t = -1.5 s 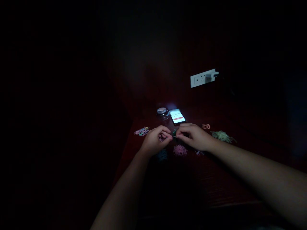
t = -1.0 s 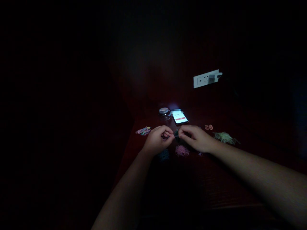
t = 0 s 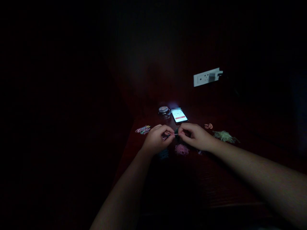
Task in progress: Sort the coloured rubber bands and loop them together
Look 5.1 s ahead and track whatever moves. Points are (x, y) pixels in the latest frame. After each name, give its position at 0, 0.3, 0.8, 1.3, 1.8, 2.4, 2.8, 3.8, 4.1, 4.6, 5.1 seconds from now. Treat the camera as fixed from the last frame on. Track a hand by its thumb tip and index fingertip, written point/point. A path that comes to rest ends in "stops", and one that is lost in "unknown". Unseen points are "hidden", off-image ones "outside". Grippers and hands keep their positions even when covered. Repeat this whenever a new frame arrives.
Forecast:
pale green rubber band: (176, 134) (176, 135) (177, 136) (176, 134) (187, 132) (194, 137) (194, 132) hidden hidden hidden hidden
left hand: (173, 136)/(174, 134) (173, 136)/(173, 134) (173, 136)/(174, 134) (170, 134)/(170, 132) (153, 130)/(154, 128) (147, 132)/(147, 131) (141, 134)/(142, 133) (142, 135)/(143, 134) (141, 137)/(143, 134) (142, 137)/(142, 133) (141, 133)/(142, 131)
right hand: (180, 135)/(181, 137) (180, 137)/(181, 138) (181, 138)/(181, 139) (182, 135)/(184, 137) (191, 131)/(192, 133) (200, 141)/(197, 141) (195, 132)/(198, 134) (195, 135)/(192, 138) (196, 134)/(194, 138) (195, 132)/(192, 135) (192, 132)/(188, 133)

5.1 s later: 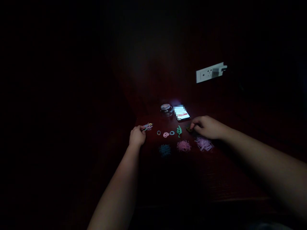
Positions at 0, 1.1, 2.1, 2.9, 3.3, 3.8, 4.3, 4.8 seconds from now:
left hand: (144, 131)/(145, 129) (151, 130)/(151, 129) (151, 131)/(152, 130) (178, 137)/(180, 137) (174, 135)/(176, 133) (177, 138)/(178, 132) (176, 137)/(177, 130) (178, 135)/(177, 130)
right hand: (194, 129)/(191, 131) (191, 132)/(186, 136) (191, 133)/(186, 135) (183, 137)/(181, 137) (184, 134)/(183, 136) stops

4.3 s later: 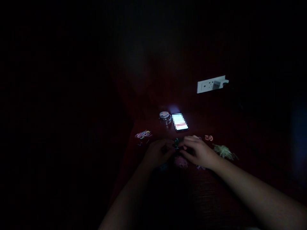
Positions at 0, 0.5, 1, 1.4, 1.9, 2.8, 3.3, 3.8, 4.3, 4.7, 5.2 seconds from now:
left hand: (174, 151)/(175, 144) (175, 151)/(175, 144) (161, 152)/(162, 149) (157, 160)/(158, 156) (138, 148)/(135, 145) (134, 141)/(135, 142) (136, 140)/(137, 145) (145, 143)/(146, 144) (173, 154)/(174, 153) (172, 149)/(172, 149) (174, 151)/(174, 150)
right hand: (182, 150)/(180, 149) (183, 150)/(181, 151) (183, 148)/(184, 150) (182, 147)/(184, 149) (181, 147)/(183, 150) (184, 144)/(187, 149) (185, 144)/(187, 148) (182, 146)/(183, 149) (175, 154)/(179, 158) (177, 151)/(178, 153) (178, 151)/(179, 153)

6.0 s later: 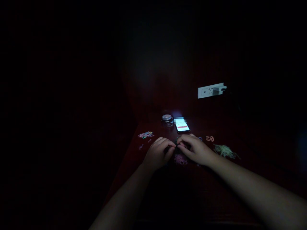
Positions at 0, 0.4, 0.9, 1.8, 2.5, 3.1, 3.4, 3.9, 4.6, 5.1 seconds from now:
blue rubber band: (177, 146) (175, 146) (175, 148) (171, 151) (154, 154) (156, 155) hidden hidden hidden hidden
left hand: (174, 148)/(176, 148) (174, 149)/(175, 146) (172, 148)/(171, 149) (169, 151)/(169, 151) (151, 155)/(153, 156) (153, 155)/(154, 155) (157, 157)/(158, 157) (147, 147)/(144, 143) (136, 141)/(135, 141) (141, 143)/(141, 146)
right hand: (179, 146)/(179, 147) (179, 146)/(179, 149) (179, 148)/(179, 150) (179, 146)/(179, 149) (182, 143)/(182, 146) (182, 142)/(183, 144) (183, 142)/(183, 144) (183, 143)/(184, 145) (182, 144)/(184, 147) (185, 141)/(186, 145)

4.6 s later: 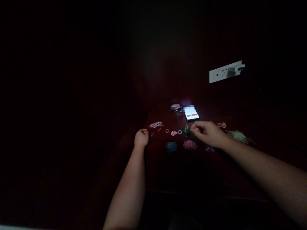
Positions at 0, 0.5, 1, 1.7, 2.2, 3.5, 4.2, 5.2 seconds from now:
purple rubber band: (152, 134) (152, 133) (154, 131) (155, 132) (222, 174) (219, 177) (219, 176) (226, 178)
left hand: (147, 131)/(147, 131) (152, 132)/(152, 135) (152, 132)/(153, 133) (156, 131)/(155, 131) (208, 158)/(208, 156) (208, 160)/(208, 160) (207, 158)/(208, 160) (211, 160)/(204, 156)
right hand: (191, 131)/(193, 134) (194, 128)/(195, 132) (193, 128)/(195, 132) (193, 128)/(193, 130) (208, 160)/(206, 158) (209, 161)/(213, 164) (212, 159)/(216, 161) (212, 158)/(215, 160)

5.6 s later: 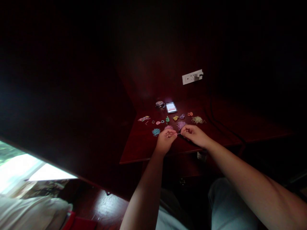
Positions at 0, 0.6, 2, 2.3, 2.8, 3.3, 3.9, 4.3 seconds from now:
purple rubber band: (179, 134) (179, 134) (184, 126) (182, 122) stops
left hand: (179, 134)/(175, 133) (179, 137)/(176, 134) (171, 134)/(168, 134) (172, 136)/(170, 136) (170, 137)/(169, 137) (170, 138)/(167, 137) (167, 136)/(164, 135) (164, 131)/(163, 134)
right hand: (180, 133)/(182, 135) (180, 133)/(182, 135) (184, 125)/(185, 127) (183, 121)/(182, 123) stops

